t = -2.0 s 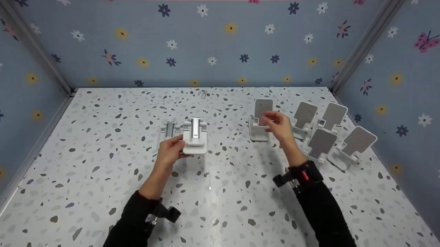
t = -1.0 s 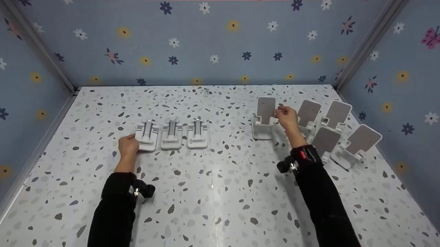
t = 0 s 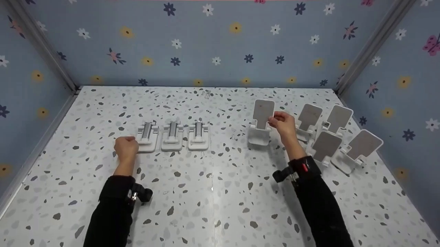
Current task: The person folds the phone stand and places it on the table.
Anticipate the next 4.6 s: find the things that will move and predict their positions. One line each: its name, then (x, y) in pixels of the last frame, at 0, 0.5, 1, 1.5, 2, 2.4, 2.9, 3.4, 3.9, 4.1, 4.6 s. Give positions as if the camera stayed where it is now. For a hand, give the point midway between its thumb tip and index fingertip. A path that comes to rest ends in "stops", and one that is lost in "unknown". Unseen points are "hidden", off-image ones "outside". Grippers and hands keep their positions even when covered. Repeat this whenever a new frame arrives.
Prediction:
white folding phone stand: (261, 123) (256, 124) (252, 132) (251, 135) (252, 138) (251, 139) (252, 141) (251, 140) (250, 141) (249, 142) (244, 145)
left hand: (128, 136) (185, 129) (231, 143) (238, 149) (239, 152) (238, 151) (240, 153) (238, 151) (238, 152) (237, 151) (234, 149)
right hand: (265, 113) (262, 113) (262, 120) (260, 124) (259, 128) (257, 130) (259, 126) (260, 121) (256, 115) (256, 117) (246, 133)

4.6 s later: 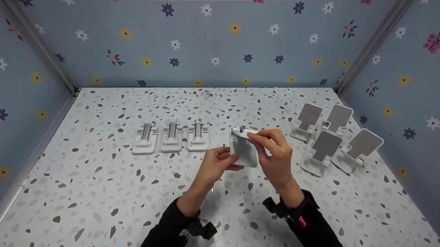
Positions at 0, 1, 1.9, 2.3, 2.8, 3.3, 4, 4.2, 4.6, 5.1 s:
white folding phone stand: (244, 145) (244, 143) (243, 141) (244, 140) (243, 142) (230, 143) (163, 135) (147, 133) (121, 134) (119, 138)
left hand: (234, 150) (232, 147) (230, 145) (229, 140) (229, 143) (215, 144) (145, 138) (130, 136) (103, 138) (99, 140)
right hand: (245, 134) (254, 132) (248, 133) (249, 133) (247, 136) (270, 131) (331, 126) (333, 128) (333, 134) (328, 145)

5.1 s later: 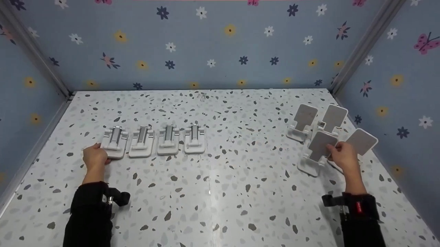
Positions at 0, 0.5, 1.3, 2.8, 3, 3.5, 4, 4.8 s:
white folding phone stand: (317, 153) (315, 152) (285, 140) (249, 138) (248, 138) (248, 137) (248, 138) (250, 142)
left hand: (95, 144) (95, 147) (131, 131) (234, 150) stops
right hand: (324, 145) (322, 144) (295, 129) (252, 125) (251, 129) (252, 128) (251, 125) (255, 120)

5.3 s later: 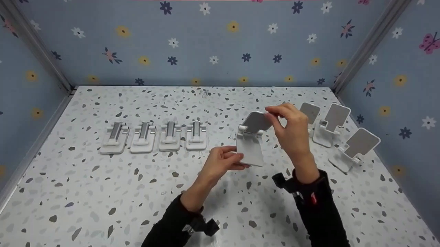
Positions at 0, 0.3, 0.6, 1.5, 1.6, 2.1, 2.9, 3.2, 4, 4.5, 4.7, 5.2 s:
white folding phone stand: (252, 138) (251, 138) (250, 141) (241, 138) (241, 138) (244, 138) (243, 137) (244, 136) (244, 138) (229, 146) (215, 154) (201, 166)
left hand: (237, 149) (235, 149) (236, 150) (229, 143) (229, 143) (229, 142) (227, 141) (226, 136) (229, 140) (215, 149) (201, 157) (186, 168)
right hand: (261, 109) (260, 112) (260, 115) (243, 142) (242, 145) (252, 130) (246, 131) (247, 131) (246, 133) (261, 136) (284, 134) (351, 126)

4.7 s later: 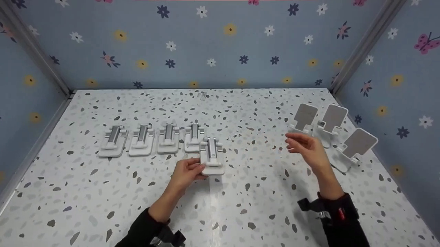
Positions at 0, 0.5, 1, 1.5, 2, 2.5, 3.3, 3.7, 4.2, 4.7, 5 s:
white folding phone stand: (212, 156) (198, 168) (197, 172) (195, 173) stops
white folding phone stand: (353, 150) (353, 150) (353, 150) (352, 150) (353, 149) (334, 135) (269, 133) (254, 133) stops
left hand: (199, 159) (185, 170) (184, 175) (181, 178) (179, 178) (193, 161) (239, 149) stops
right hand: (282, 135) (348, 127) (378, 134) (360, 145) (360, 144) (343, 130) (279, 123) (263, 123) (255, 127) stops

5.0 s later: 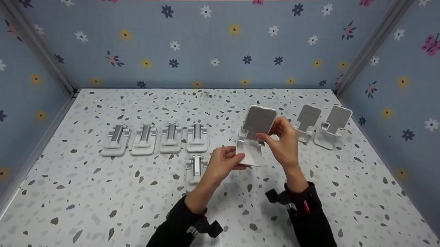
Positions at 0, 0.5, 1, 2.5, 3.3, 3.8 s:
white folding phone stand: (254, 136) (254, 138) (252, 137) (250, 145) (246, 149) (244, 146)
right hand: (257, 127) (259, 123) (260, 119) (261, 122) (258, 135) (248, 147)

